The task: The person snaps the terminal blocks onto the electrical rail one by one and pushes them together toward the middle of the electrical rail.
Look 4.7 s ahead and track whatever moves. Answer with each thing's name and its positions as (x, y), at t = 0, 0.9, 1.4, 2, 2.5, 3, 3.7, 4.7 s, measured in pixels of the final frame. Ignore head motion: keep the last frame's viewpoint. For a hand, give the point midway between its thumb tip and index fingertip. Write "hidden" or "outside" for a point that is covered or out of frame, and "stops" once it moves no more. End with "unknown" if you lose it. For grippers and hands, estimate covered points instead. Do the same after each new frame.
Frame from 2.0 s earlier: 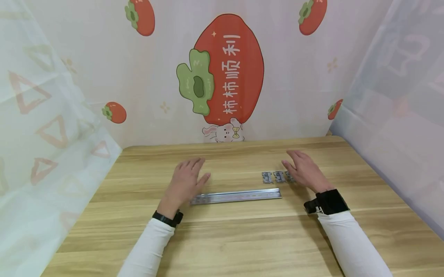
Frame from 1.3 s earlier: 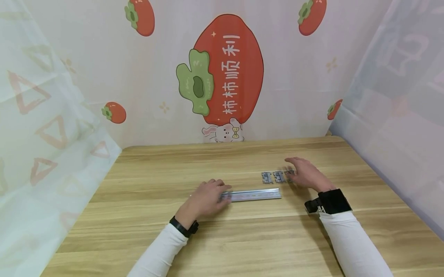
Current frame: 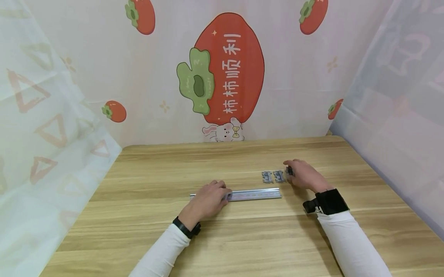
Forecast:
gray terminal block: (290, 172) (278, 164) (267, 170) (247, 178) (239, 187) (238, 191) stops
right hand: (284, 171) (270, 166) (260, 173) (242, 179) (235, 186) (232, 188) (231, 190) (231, 192)

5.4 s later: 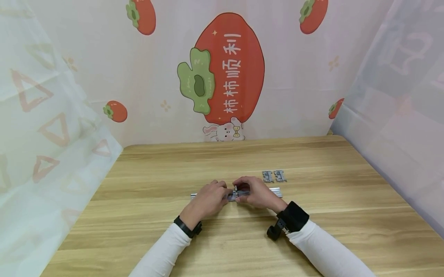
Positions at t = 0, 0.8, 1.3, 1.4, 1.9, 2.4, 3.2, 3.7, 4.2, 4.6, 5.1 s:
right hand: (232, 193) (231, 192) (231, 192) (231, 192) (231, 192) (231, 192) (231, 193) (234, 187) (269, 169) (273, 173) (273, 174)

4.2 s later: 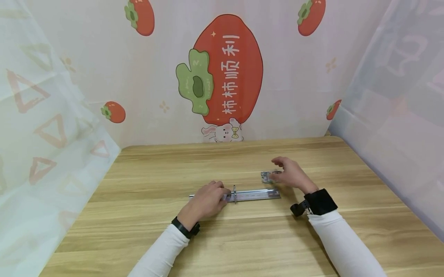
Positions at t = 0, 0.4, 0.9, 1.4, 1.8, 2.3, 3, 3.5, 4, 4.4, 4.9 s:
gray terminal block: (277, 175) (278, 176) (278, 175) (278, 175) (279, 173) (276, 164) (270, 164) (263, 167) (260, 168) (258, 169) (248, 180)
right hand: (268, 169) (272, 173) (271, 175) (272, 175) (272, 173) (267, 164) (262, 165) (258, 168) (256, 171) (254, 171) (244, 180)

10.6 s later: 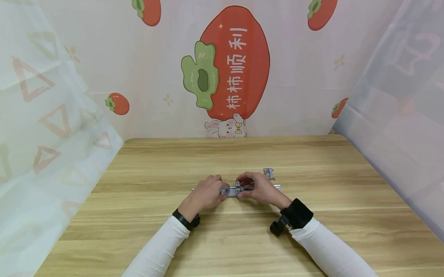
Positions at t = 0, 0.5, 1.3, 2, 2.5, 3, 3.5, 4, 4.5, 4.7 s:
gray terminal block: (268, 173) (268, 173) (268, 173) (268, 174) (269, 175) (272, 176) (268, 172) (260, 169) (256, 172) (253, 173)
right hand: (234, 188) (235, 189) (245, 176) (263, 174) (263, 177) (265, 178) (261, 174) (254, 172) (251, 174) (249, 175)

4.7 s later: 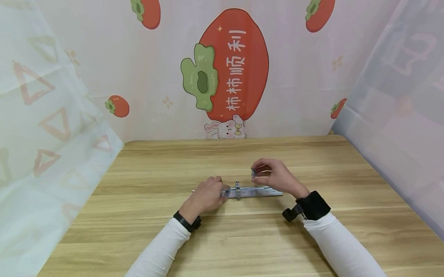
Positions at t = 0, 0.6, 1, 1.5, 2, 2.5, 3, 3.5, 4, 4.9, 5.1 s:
gray terminal block: (253, 174) (250, 179) (246, 182) (243, 188) (243, 189) stops
right hand: (249, 176) (247, 180) (242, 183) (239, 187) (239, 188) stops

